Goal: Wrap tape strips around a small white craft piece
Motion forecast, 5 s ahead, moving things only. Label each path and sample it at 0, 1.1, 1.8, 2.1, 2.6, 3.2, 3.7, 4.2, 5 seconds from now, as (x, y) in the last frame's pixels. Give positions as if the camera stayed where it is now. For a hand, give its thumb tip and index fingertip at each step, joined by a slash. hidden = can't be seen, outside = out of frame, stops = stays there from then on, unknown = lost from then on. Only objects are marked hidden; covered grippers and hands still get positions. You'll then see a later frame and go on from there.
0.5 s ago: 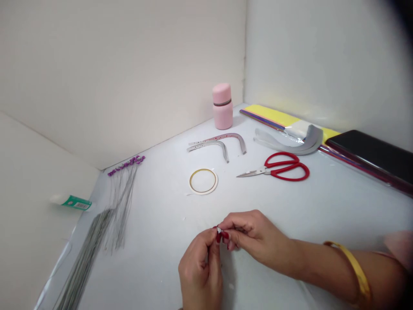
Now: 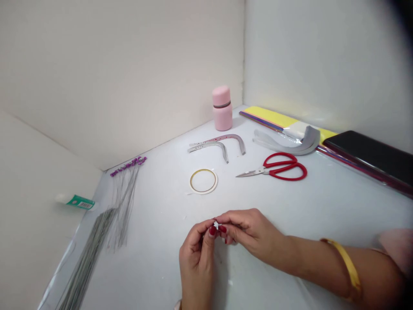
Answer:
left hand: (211, 227)/(216, 222) (212, 231)/(216, 223) (213, 226)/(218, 225) (215, 232)/(217, 225) (217, 232)/(221, 227) (214, 234)/(222, 228) (215, 234)/(224, 225) (214, 231)/(223, 228) (210, 235)/(220, 233)
right hand: (223, 227)/(213, 230) (224, 224)/(221, 232) (223, 224)/(219, 233) (222, 227)/(221, 235) (219, 222)/(224, 236) (220, 223)/(223, 238) (222, 224)/(226, 240) (216, 223)/(224, 237) (219, 231)/(214, 232)

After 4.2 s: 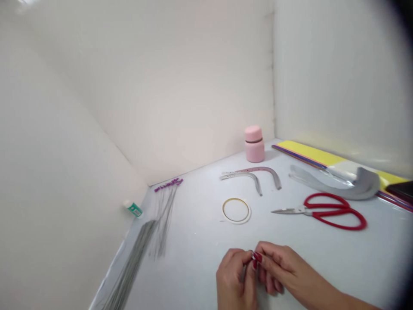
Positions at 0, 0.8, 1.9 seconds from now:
left hand: (250, 262)/(259, 260) (246, 263)/(256, 264) (249, 262)/(249, 255)
right hand: (252, 253)/(260, 272) (256, 259)/(250, 261) (261, 258)/(252, 265)

